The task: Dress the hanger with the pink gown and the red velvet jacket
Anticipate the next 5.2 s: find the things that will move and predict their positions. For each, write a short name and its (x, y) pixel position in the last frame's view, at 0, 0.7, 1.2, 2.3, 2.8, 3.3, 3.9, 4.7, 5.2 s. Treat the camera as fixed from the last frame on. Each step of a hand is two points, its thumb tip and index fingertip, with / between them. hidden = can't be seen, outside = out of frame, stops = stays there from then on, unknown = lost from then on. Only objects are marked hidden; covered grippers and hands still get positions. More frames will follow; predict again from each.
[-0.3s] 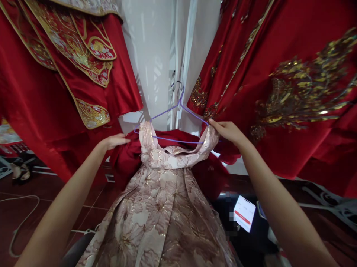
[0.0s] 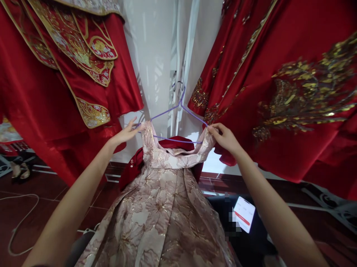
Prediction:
red velvet jacket: (173, 145) (173, 145) (173, 145) (173, 145) (173, 145) (173, 145) (165, 148) (163, 138) (161, 139)
pink floral gown: (166, 208) (164, 212) (164, 215) (167, 211) (165, 210) (162, 210) (159, 213) (162, 213) (165, 214)
left hand: (142, 132)/(143, 130) (135, 137)/(135, 141) (172, 143)/(171, 149) (148, 132)/(150, 136) (134, 134)/(136, 137) (143, 127)/(145, 127) (128, 151)/(130, 154) (159, 110)/(157, 112) (164, 126)/(163, 126)
right hand: (209, 129)/(208, 130) (218, 144)/(219, 147) (215, 152)/(213, 154) (209, 120)/(210, 121) (210, 119)/(210, 121) (209, 120)/(210, 122) (209, 119)/(210, 121) (209, 121)/(210, 125) (196, 122)/(201, 123)

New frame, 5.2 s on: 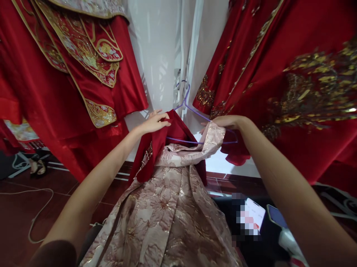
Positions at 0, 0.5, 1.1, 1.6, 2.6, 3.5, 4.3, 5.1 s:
red velvet jacket: (165, 137) (171, 132) (181, 134) (183, 143) (182, 149) (179, 149) (181, 147) (180, 143)
left hand: (169, 125)/(167, 125) (165, 126)/(161, 127) (167, 130)/(164, 128) (165, 133)/(161, 132) (176, 144)/(174, 141) (177, 145)/(176, 146) (176, 145)/(178, 144) (176, 154)/(174, 152)
right hand: (201, 120)/(206, 122) (204, 114)/(209, 111) (213, 131)/(219, 131) (182, 138)/(187, 137) (183, 143)/(181, 138) (181, 144)/(179, 137) (178, 147)/(187, 137) (184, 148)/(184, 148)

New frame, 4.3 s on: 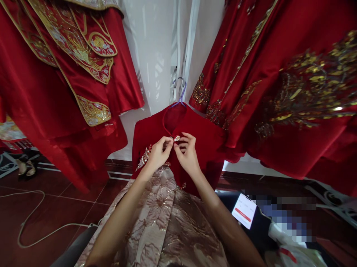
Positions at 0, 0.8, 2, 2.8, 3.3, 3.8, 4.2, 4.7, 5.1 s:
left hand: (173, 144)/(175, 142) (172, 153)/(171, 151) (173, 159)/(176, 164) (172, 161)/(172, 164) (153, 151)/(151, 150) (153, 150)/(151, 149) (152, 149)/(151, 147) (155, 149)/(153, 146) (152, 150)/(152, 147)
right hand: (175, 146)/(183, 135) (180, 146)/(180, 146) (187, 158)/(189, 152) (176, 165)/(173, 163) (178, 164)/(177, 162) (160, 148)/(163, 147) (158, 148)/(159, 148) stops

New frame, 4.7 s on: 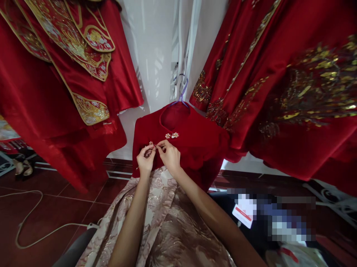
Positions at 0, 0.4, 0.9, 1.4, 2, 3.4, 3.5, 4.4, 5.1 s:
left hand: (155, 149)/(153, 146) (152, 150)/(152, 147) (159, 162)/(154, 152) (158, 162)/(150, 154) (153, 158)/(147, 150) (152, 173)/(155, 170) (155, 172)/(155, 167) (153, 169)/(155, 167) (149, 170)/(148, 163)
right hand: (159, 147)/(159, 146) (159, 150)/(158, 148) (173, 170)/(173, 167) (172, 174)/(174, 171) (171, 174)/(174, 171) (175, 173)/(173, 171) (164, 171)/(163, 167) (159, 167)/(156, 163) (163, 170)/(159, 164)

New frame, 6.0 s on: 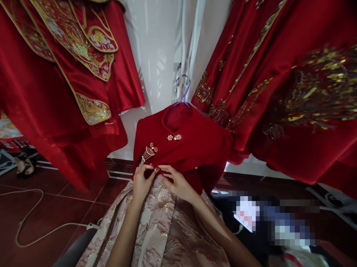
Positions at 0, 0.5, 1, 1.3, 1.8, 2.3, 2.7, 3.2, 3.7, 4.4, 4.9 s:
red velvet jacket: (181, 146) (181, 147) (181, 147) (182, 147) (183, 147) (184, 147) (185, 148) (184, 150) (186, 147) (188, 127) (179, 136)
pink floral gown: (163, 220) (163, 220) (163, 220) (163, 220) (163, 220) (163, 220) (163, 220) (163, 220) (163, 220) (163, 220) (167, 209)
left hand: (156, 171)/(153, 169) (155, 170)/(153, 168) (156, 170)/(153, 168) (163, 173)/(163, 174) (154, 149)/(156, 150) (155, 144)/(161, 153) (177, 144)/(178, 139) (177, 140)/(178, 140) (160, 129)/(163, 116) (136, 125)/(134, 113) (140, 150)/(141, 150)
right hand: (161, 179)/(159, 168) (161, 180)/(158, 168) (161, 180)/(159, 168) (164, 178)/(165, 169) (171, 172)/(173, 169) (172, 172)/(175, 167) (181, 179)/(188, 173) (189, 171)/(189, 168) (171, 123)/(190, 119) (209, 138)/(220, 129) (228, 120)/(227, 128)

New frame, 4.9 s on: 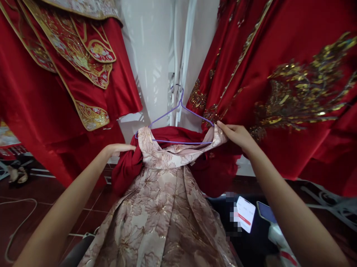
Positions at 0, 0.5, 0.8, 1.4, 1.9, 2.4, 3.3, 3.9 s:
red velvet jacket: (173, 139) (175, 146) stops
left hand: (138, 154)/(138, 154) (149, 125)/(149, 129) (143, 126)/(141, 132) (151, 138)/(149, 144) (175, 146)/(169, 151) (180, 150)/(175, 154) (131, 140)/(132, 143) (148, 123)/(150, 126)
right hand: (219, 124)/(219, 131) (211, 127)/(210, 128) (217, 125)/(216, 126) (222, 151)/(220, 152) (232, 149)/(229, 151) (222, 128)/(221, 130) (207, 120)/(210, 120) (206, 121)/(208, 122)

